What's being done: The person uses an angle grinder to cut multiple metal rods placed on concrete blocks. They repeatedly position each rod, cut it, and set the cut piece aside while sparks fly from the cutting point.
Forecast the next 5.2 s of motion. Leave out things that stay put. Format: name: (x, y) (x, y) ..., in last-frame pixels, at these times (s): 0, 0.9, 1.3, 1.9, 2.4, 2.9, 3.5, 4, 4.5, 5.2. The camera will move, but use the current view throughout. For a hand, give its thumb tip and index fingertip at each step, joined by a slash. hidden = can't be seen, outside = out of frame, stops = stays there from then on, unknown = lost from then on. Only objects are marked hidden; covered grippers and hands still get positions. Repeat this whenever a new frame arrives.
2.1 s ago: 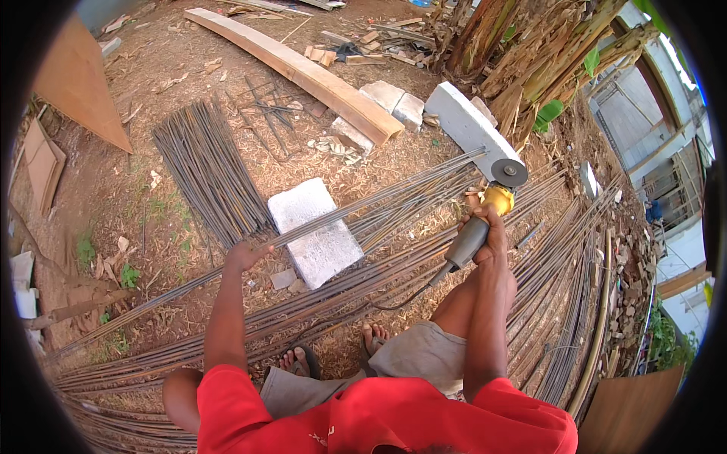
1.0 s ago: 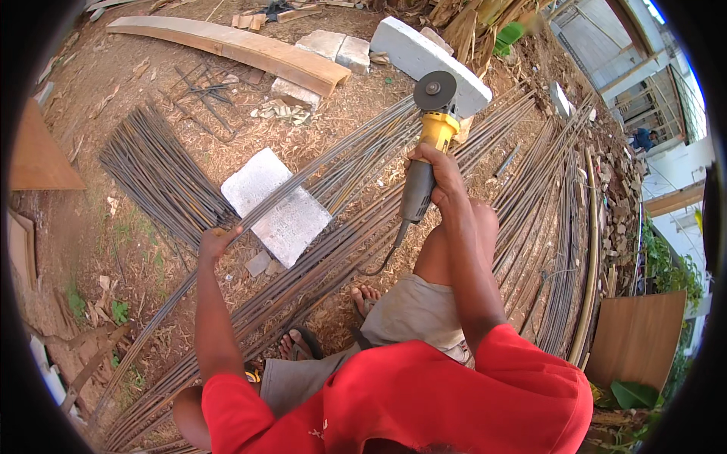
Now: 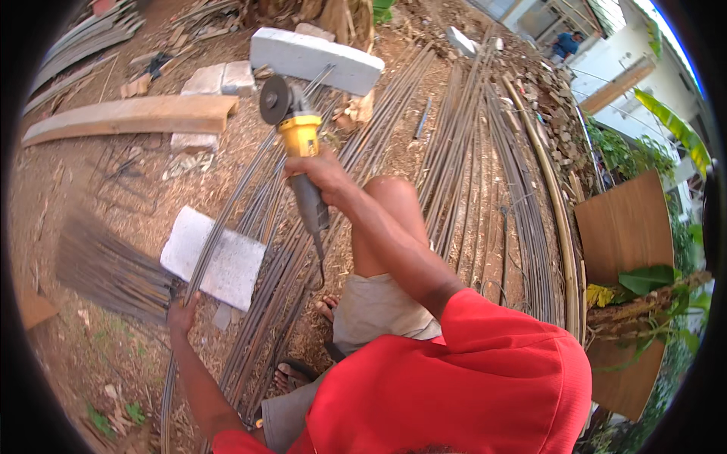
yellow and grey angle grinder: (300, 145) (259, 191) (269, 217) (269, 220) (271, 219) (270, 216) (270, 214) (272, 212) stops
right hand: (285, 169)/(292, 155) (266, 217)/(263, 202) (277, 236)/(275, 222) (276, 239)/(273, 225) (278, 238)/(275, 225) (277, 234)/(274, 223) stops

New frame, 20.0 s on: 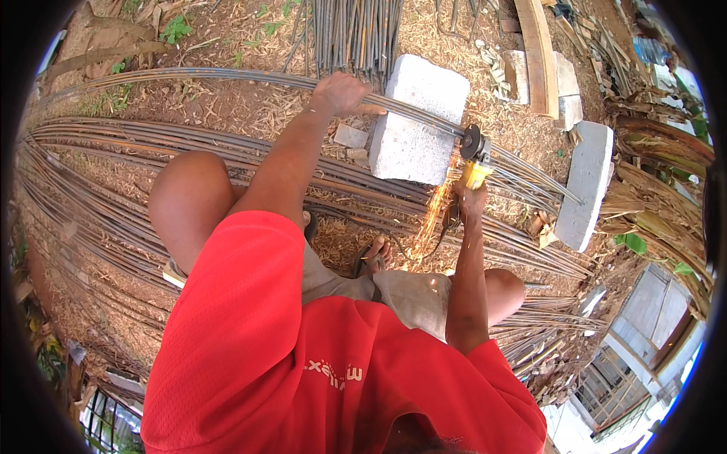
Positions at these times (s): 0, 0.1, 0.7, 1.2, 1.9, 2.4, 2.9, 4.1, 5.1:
yellow and grey angle grinder: (475, 174) (474, 174) (475, 173) (475, 175) (474, 174) (473, 174) (475, 173) (549, 193) (562, 298)
bundle of long metal rods: (373, 99) (372, 99) (373, 99) (372, 99) (371, 99) (372, 98) (372, 98) (368, 100) (329, 87)
left hand: (384, 116)/(359, 95) (383, 116)/(359, 95) (384, 116)/(362, 94) (384, 117)/(361, 94) (384, 116)/(359, 97) (384, 115)/(362, 94) (384, 115)/(361, 95) (381, 116)/(360, 94) (328, 93)/(302, 82)
right hand: (456, 182)/(463, 175) (456, 182)/(463, 176) (456, 182)/(463, 176) (456, 182)/(463, 177) (457, 183)/(464, 178) (456, 184)/(463, 178) (456, 183)/(464, 177) (534, 185)/(536, 183) (568, 293)/(565, 287)

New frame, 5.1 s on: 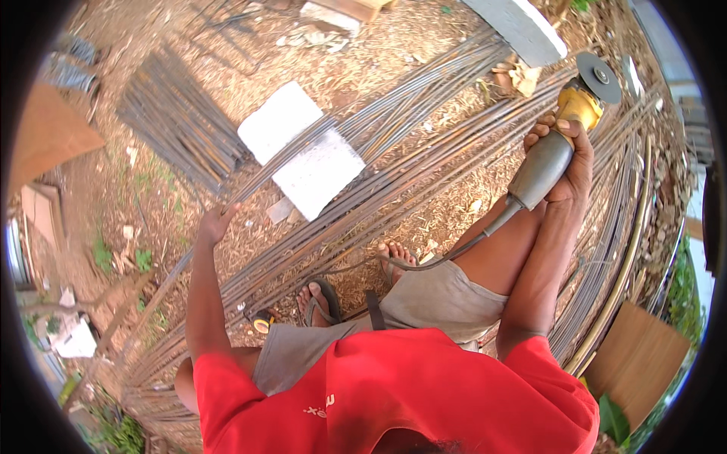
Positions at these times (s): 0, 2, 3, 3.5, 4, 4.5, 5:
yellow and grey angle grinder: (562, 134) (614, 202) (470, 94) (433, 106) (423, 101) (396, 129) (390, 140)
bundle of long metal rods: (241, 196) (331, 128) (270, 177) (273, 172) stops
left hand: (240, 204)/(228, 211) (416, 72)/(398, 79) (281, 172)/(264, 170) (278, 167)/(266, 172) (289, 166)/(272, 173) (297, 169)/(275, 180) (296, 169)/(275, 180)
right hand: (560, 121)/(553, 117) (613, 203)/(603, 182) (455, 102)/(456, 100) (417, 120)/(420, 119) (413, 125)/(414, 121) (391, 154)/(394, 140) (388, 166)/(391, 152)

